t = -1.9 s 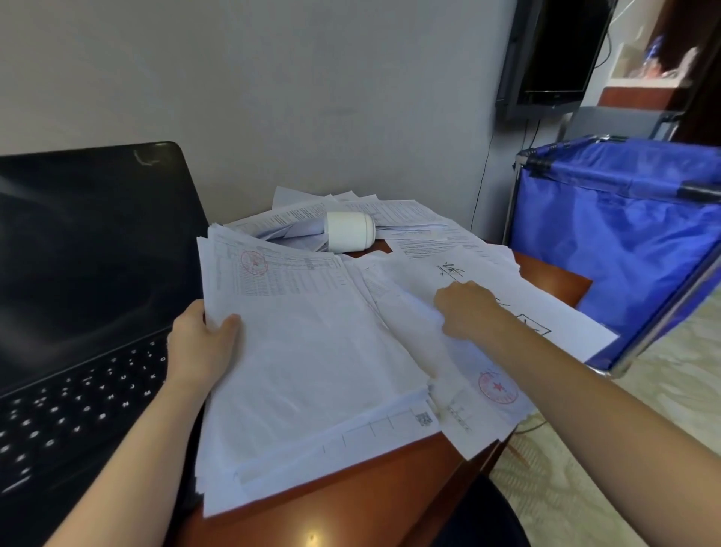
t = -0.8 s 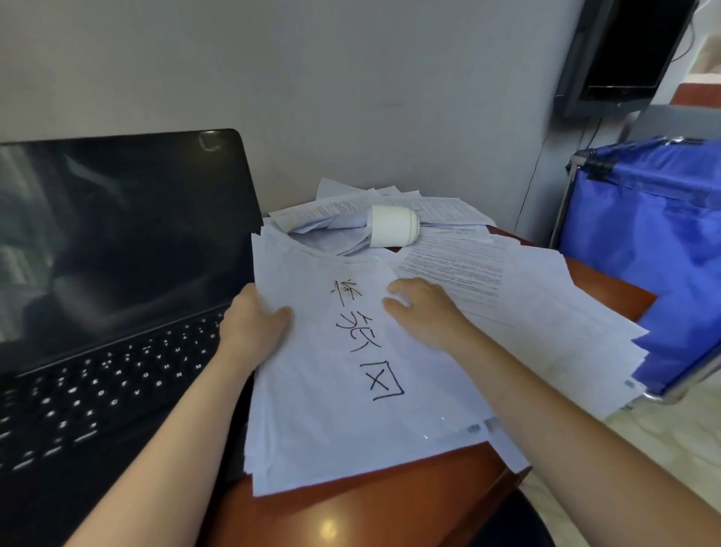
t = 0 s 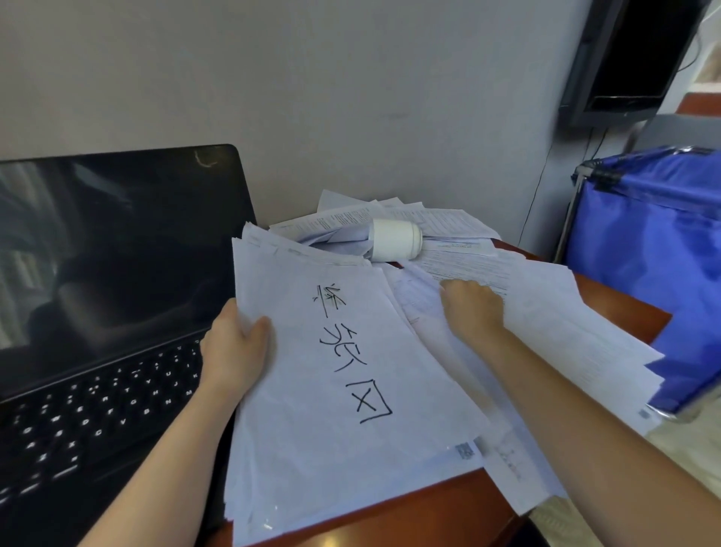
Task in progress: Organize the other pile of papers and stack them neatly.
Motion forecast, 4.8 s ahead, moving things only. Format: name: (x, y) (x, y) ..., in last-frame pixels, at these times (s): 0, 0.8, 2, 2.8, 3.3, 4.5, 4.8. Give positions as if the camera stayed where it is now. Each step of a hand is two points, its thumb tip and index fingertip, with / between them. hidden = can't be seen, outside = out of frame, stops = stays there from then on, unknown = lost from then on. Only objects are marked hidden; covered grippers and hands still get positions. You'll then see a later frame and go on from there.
sheet with dense printed text: (462, 316) (336, 358) (346, 358) (337, 362) (334, 357) hidden hidden
sheets with table and red stamps: (563, 361) (563, 361) (530, 360) (564, 247) (547, 205) (360, 391) (358, 384)
left hand: (261, 316)/(255, 305) (277, 321)/(259, 311) (278, 314)/(270, 298) (270, 315)/(261, 302) (273, 317)/(264, 306) (281, 310)/(271, 314) (282, 328)/(270, 313)
right hand: (455, 290)/(448, 291) (362, 413)/(342, 390) (565, 347)/(569, 339) (609, 295)/(613, 277) (564, 269)/(568, 260) (428, 377)/(424, 351) (458, 351)/(475, 323)

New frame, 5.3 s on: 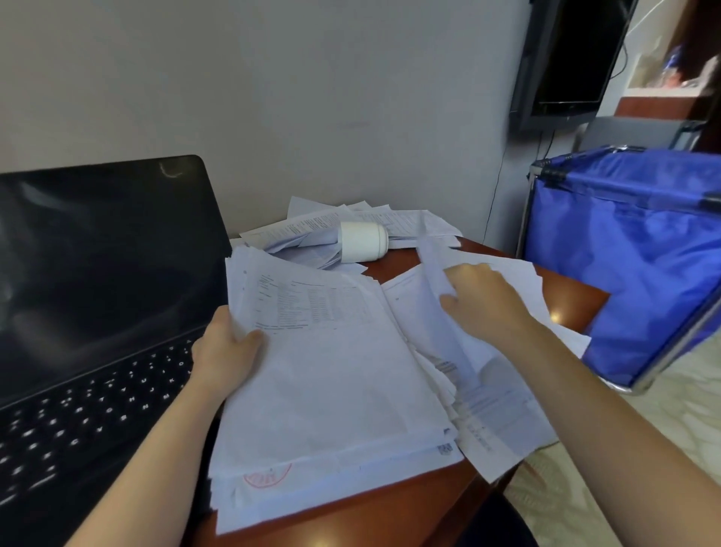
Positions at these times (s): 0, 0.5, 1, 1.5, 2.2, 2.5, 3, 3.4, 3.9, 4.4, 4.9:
thick stack of papers: (329, 389) (324, 407) (336, 395) (343, 398) (341, 397) (339, 384) (332, 378) (324, 380) (318, 414) stops
blank white sheet: (479, 310) (340, 364) (342, 361) (370, 343) (357, 338) (340, 356) (336, 363) (329, 365) (323, 409) stops
white sheets with blank backs: hidden (488, 323) (488, 323) (488, 323) (488, 323) (488, 323) (493, 330) (489, 324) (471, 341) (468, 343) (473, 336)
left hand: (255, 332)/(243, 317) (232, 296)/(241, 306) (268, 325)/(253, 321) (261, 326)/(245, 313) (257, 326)/(245, 306) (247, 307)/(249, 333) (258, 321)/(249, 316) (249, 319)/(241, 310) (229, 351)/(225, 348) stops
right hand: (454, 287)/(449, 288) (295, 352)/(325, 366) (403, 337)/(419, 306) (440, 319)/(447, 337) (422, 320)/(421, 288) (416, 334)/(386, 304) (419, 349)/(434, 329) (456, 329)/(448, 309) (440, 316)/(413, 278) (434, 381)/(447, 359) (448, 337)/(438, 306)

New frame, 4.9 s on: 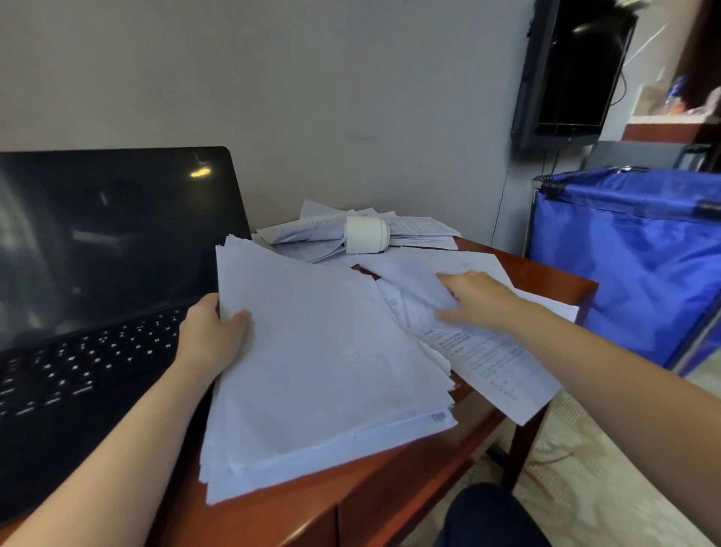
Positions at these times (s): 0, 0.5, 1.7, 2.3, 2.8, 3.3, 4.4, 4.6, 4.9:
thick stack of papers: (321, 367) (320, 365) (330, 370) (325, 370) (322, 362) (316, 387) (325, 374) (331, 369) (340, 347)
white sheets with blank backs: (456, 299) (449, 296) (340, 330) (330, 352) (324, 346) hidden hidden hidden hidden
printed contract sheets: hidden hidden (522, 317) (494, 316) (482, 313) (349, 335) (329, 358) (329, 344) (347, 333)
left hand: (242, 308)/(237, 306) (243, 308)/(236, 307) (260, 305)/(241, 286) (255, 317)/(226, 268) (241, 305)/(214, 255) (242, 292)/(250, 302) (264, 306)/(225, 281) (268, 284)/(219, 261) (298, 275)/(295, 272)
right hand: (438, 308)/(430, 283) (451, 298)/(432, 289) (403, 301)/(393, 298) (423, 348)/(437, 308) (476, 291)/(469, 296) (297, 301)/(311, 336) (374, 314)/(389, 320) (385, 300)/(402, 317) (391, 277)/(399, 286)

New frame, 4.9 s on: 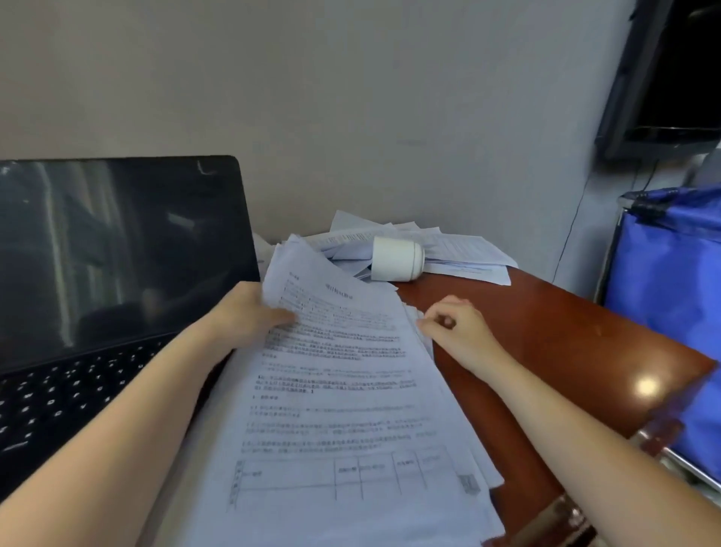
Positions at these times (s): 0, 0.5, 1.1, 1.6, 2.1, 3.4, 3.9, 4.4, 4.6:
thick stack of papers: (338, 412) (333, 383) (332, 371) (334, 366) (339, 386) (351, 449) (346, 464) (253, 481) (250, 477)
printed contract sheets: (344, 400) (338, 373) (339, 363) (339, 357) (340, 381) (359, 454) (355, 466) (176, 447) (171, 459)
small bunch of printed pages: (377, 235) (377, 235) (376, 238) (366, 203) (404, 235) (365, 324) (373, 299) (369, 386) (357, 410)
left hand: (296, 314)/(296, 309) (288, 312)/(289, 306) (291, 313)/(295, 305) (287, 313)/(292, 305) (271, 308)/(271, 313) (250, 340)/(231, 339) (251, 349)/(246, 341) (168, 332)/(185, 341) (175, 343)/(194, 352)
right hand: (416, 322)/(426, 335) (428, 277)/(444, 242) (421, 262)/(418, 243) (421, 228)/(425, 238) (458, 261)/(449, 254) (415, 305)/(443, 277) (452, 312)/(452, 306) (437, 344)/(429, 332) (416, 345)/(413, 331)

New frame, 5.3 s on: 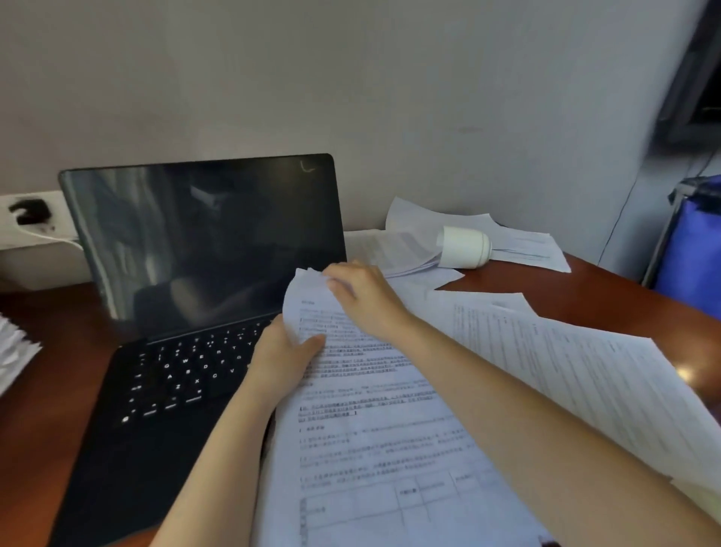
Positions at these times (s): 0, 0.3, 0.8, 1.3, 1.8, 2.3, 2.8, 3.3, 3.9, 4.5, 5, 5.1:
thick stack of papers: (383, 429) (394, 423) (386, 427) (385, 431) (392, 437) (393, 455) (390, 460) (391, 455) (390, 454) (403, 431) (389, 396) (377, 390)
small bunch of printed pages: (541, 367) (541, 367) (577, 360) (585, 349) (498, 338) (451, 370) (446, 375) (420, 392) (430, 387) (405, 414) (390, 389) (377, 384)
left hand: (322, 329)/(313, 318) (320, 330)/(304, 317) (294, 330)/(295, 335) (299, 331)/(291, 307) (312, 337)/(307, 301) (298, 300)/(323, 319) (314, 338)/(307, 354) (312, 325)/(310, 345) (328, 370)/(332, 362) (335, 308)/(326, 335) (332, 306)/(328, 297) (312, 305)/(308, 300)
right hand: (334, 279)/(323, 283) (438, 336)/(420, 306) (523, 379)/(509, 378) (585, 338)/(574, 354) (501, 350)/(483, 359) (520, 394)/(481, 382) (554, 375)/(541, 363) (519, 401)/(496, 400) (516, 381)/(515, 353) (460, 364)/(457, 313) (424, 345)/(423, 318) (421, 320)/(413, 301)

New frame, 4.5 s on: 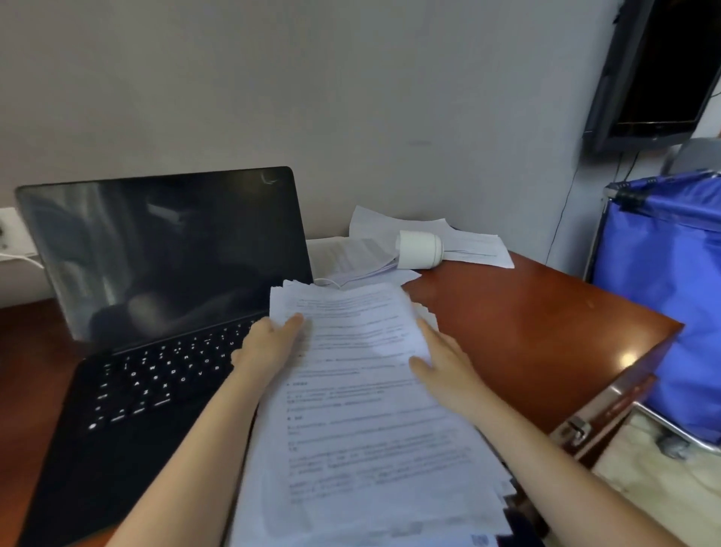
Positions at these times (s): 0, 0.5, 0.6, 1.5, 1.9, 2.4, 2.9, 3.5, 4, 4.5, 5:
thick stack of papers: (366, 417) (353, 387) (341, 383) (334, 383) (331, 377) (331, 373) (335, 375) (361, 380) (363, 409) (369, 412) (363, 433)
small bunch of printed pages: (366, 400) (353, 382) (341, 379) (334, 383) (331, 377) (331, 373) (335, 375) (355, 380) (363, 398) (369, 401) (352, 411)
messy bunch of papers: (355, 262) (355, 262) (355, 262) (343, 245) (345, 232) (348, 180) (444, 177) (519, 301) (521, 316) (500, 312) (500, 312)
sheet with dense data table: hidden hidden hidden hidden hidden (346, 162) (469, 160) (518, 294) (521, 305) (512, 303) (400, 349)
left hand: (299, 309)/(292, 336) (297, 308)/(293, 300) (278, 308)/(274, 303) (260, 316)/(251, 319) (260, 316)/(252, 316) (258, 317)/(252, 320) (262, 310)/(262, 304) (288, 286)/(292, 284) (302, 299)/(298, 298) (295, 308)/(290, 305) (282, 293)/(275, 288)
right hand: (414, 352)/(411, 308) (383, 338)/(381, 314) (381, 317)/(373, 300) (341, 259)/(352, 267) (340, 251)/(357, 250) (367, 212)/(373, 220) (468, 207)/(481, 211) (500, 323)/(506, 311) (480, 328)/(506, 353) (491, 312)/(480, 315) (372, 305)/(373, 319)

